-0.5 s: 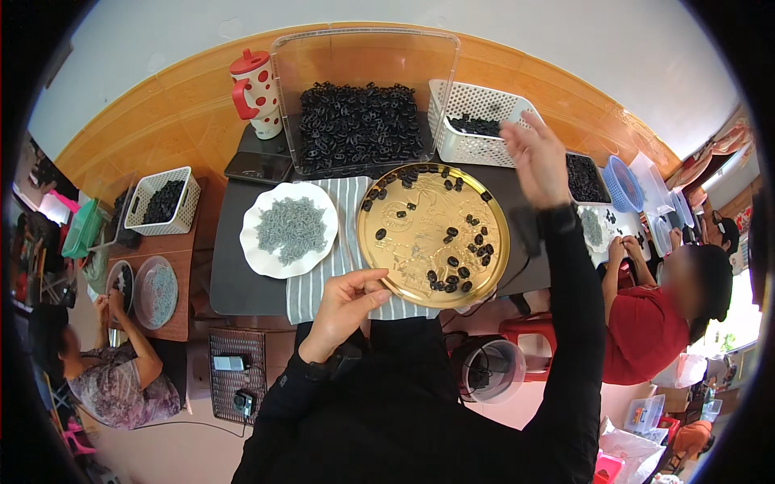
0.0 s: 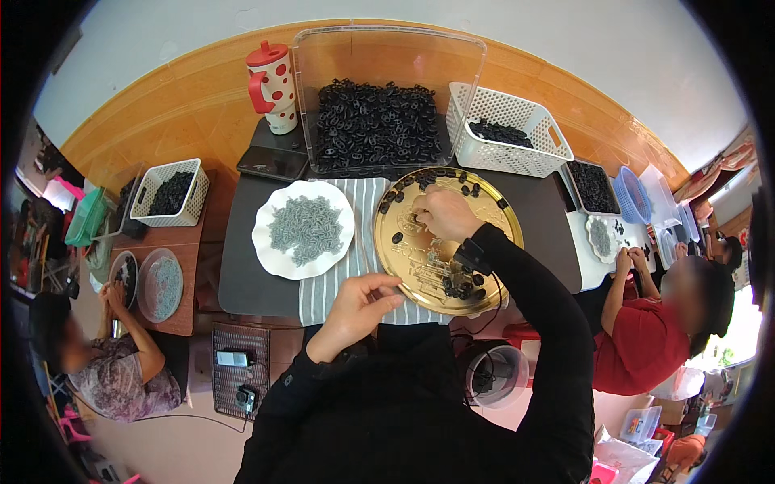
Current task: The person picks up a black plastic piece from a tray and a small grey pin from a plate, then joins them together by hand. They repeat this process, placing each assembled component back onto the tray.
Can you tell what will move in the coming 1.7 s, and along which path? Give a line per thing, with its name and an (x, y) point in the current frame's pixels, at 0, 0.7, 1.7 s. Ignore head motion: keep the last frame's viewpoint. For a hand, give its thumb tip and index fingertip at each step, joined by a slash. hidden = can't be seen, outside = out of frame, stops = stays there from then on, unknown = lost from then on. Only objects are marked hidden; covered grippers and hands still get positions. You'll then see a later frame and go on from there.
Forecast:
small black plastic piece: (418, 217) (432, 223) (433, 279)
small grey pin: hidden (448, 223) (430, 284)
left hand: (399, 298)/(403, 284) (414, 239)/(411, 236) (422, 289)/(417, 278)
right hand: (425, 215)/(424, 212) (449, 231)/(448, 226) (437, 281)/(433, 274)

